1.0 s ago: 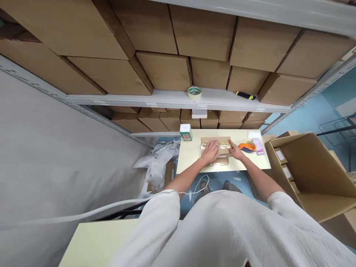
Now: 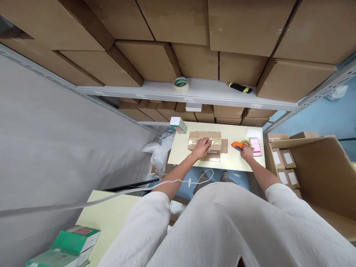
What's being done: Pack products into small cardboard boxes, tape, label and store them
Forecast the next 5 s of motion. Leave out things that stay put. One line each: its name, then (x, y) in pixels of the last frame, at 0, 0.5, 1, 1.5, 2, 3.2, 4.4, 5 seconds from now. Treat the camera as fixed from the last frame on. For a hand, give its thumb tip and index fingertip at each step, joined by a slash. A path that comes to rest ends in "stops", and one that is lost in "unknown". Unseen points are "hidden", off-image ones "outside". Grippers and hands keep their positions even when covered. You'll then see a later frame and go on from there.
orange and blue tape dispenser: (240, 146) (232, 137) (206, 139) (209, 139) (207, 139) (204, 137) (203, 137) (205, 139)
left hand: (208, 150)/(213, 142) (206, 150)/(212, 142) (198, 148)/(203, 143) (202, 137)/(201, 134) (201, 138)/(198, 133) (183, 139)/(177, 135) unknown
right hand: (242, 150)/(243, 146) (236, 138)/(235, 136) (212, 138)/(212, 137) (214, 139)/(214, 139) (211, 146)/(213, 139) (214, 143)/(213, 136) (211, 143)/(211, 136) (217, 144)/(213, 138)

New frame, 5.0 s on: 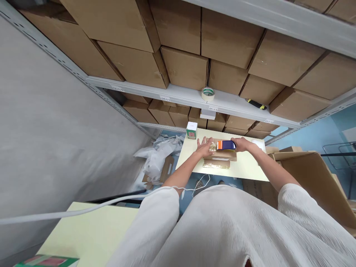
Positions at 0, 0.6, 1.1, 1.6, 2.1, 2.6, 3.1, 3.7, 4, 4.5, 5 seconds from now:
orange and blue tape dispenser: (226, 145) (246, 148) (255, 148) (246, 148) (244, 147) (243, 152) (251, 153) (250, 154) (250, 152) (251, 156) (251, 156)
left hand: (213, 154)/(213, 138) (212, 154)/(213, 138) (212, 154)/(213, 138) (212, 154)/(215, 139) (212, 154)/(216, 140) (212, 154)/(216, 141) (212, 154)/(215, 141) (212, 155)/(215, 142) (213, 154)/(215, 145) (219, 158)/(220, 146) (213, 147)/(208, 137)
right hand: (236, 151)/(232, 145) (255, 153)/(251, 149) (262, 154)/(258, 150) (251, 153)/(247, 148) (247, 152)/(244, 148) (245, 157)/(242, 153) (250, 153)/(250, 156) (245, 158)/(246, 158) (245, 154)/(246, 153) (219, 158)/(221, 147) (231, 148)/(235, 141)

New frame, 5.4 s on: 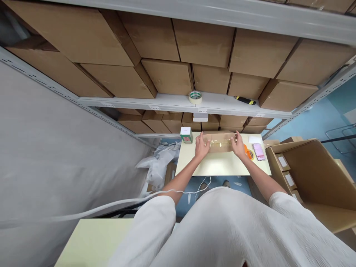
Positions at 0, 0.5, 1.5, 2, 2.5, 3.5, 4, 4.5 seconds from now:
left hand: (208, 141)/(201, 131) (207, 153)/(202, 145) unknown
right hand: (232, 138)/(237, 130) (232, 151)/(234, 146) (229, 143)/(233, 138) (232, 142)/(233, 139) (230, 139)/(225, 136) (226, 154)/(227, 144) (226, 152)/(227, 141) (228, 152)/(227, 145)

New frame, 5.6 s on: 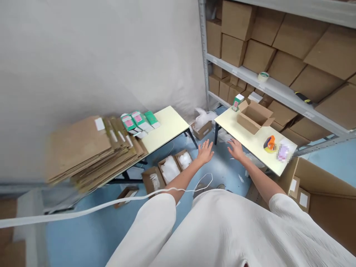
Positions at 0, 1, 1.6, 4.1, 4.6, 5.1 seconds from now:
left hand: (212, 152)/(212, 143) (144, 220)/(143, 207) (127, 220)/(126, 209) (150, 203)/(148, 196) (151, 203)/(148, 195) (145, 203)/(144, 196)
right hand: (228, 147)/(227, 142) (166, 196)/(163, 192) (147, 197)/(145, 194) (156, 189)/(156, 186) unknown

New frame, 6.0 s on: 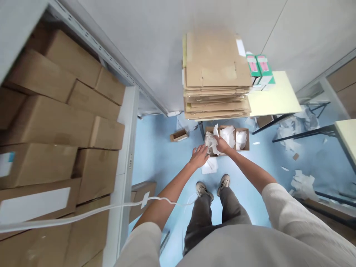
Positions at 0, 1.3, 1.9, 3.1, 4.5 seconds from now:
bunch of white packing paper: (214, 141) (341, 146) outside outside outside
left hand: (208, 155)/(209, 147) outside outside outside outside
right hand: (219, 146)/(213, 136) outside outside outside outside

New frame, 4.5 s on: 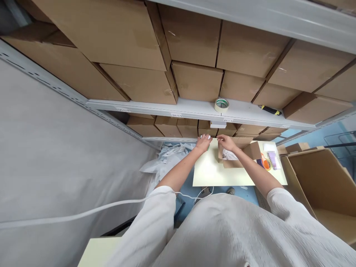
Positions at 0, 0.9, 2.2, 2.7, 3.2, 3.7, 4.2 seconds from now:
green and white product box: (206, 139) (217, 130) (240, 152) (240, 152) (240, 152) hidden hidden
left hand: (208, 147)/(212, 140) (210, 133)/(215, 123) (225, 148)/(226, 142) (221, 158)/(226, 147) (227, 155)/(224, 145) (225, 153)/(227, 145) (236, 156)/(237, 149)
right hand: (219, 140)/(215, 138) (222, 138)/(224, 126) (260, 144)/(257, 140) (252, 149)/(250, 143) (249, 143)/(249, 138) (250, 145)/(248, 146) (256, 153)/(254, 150)

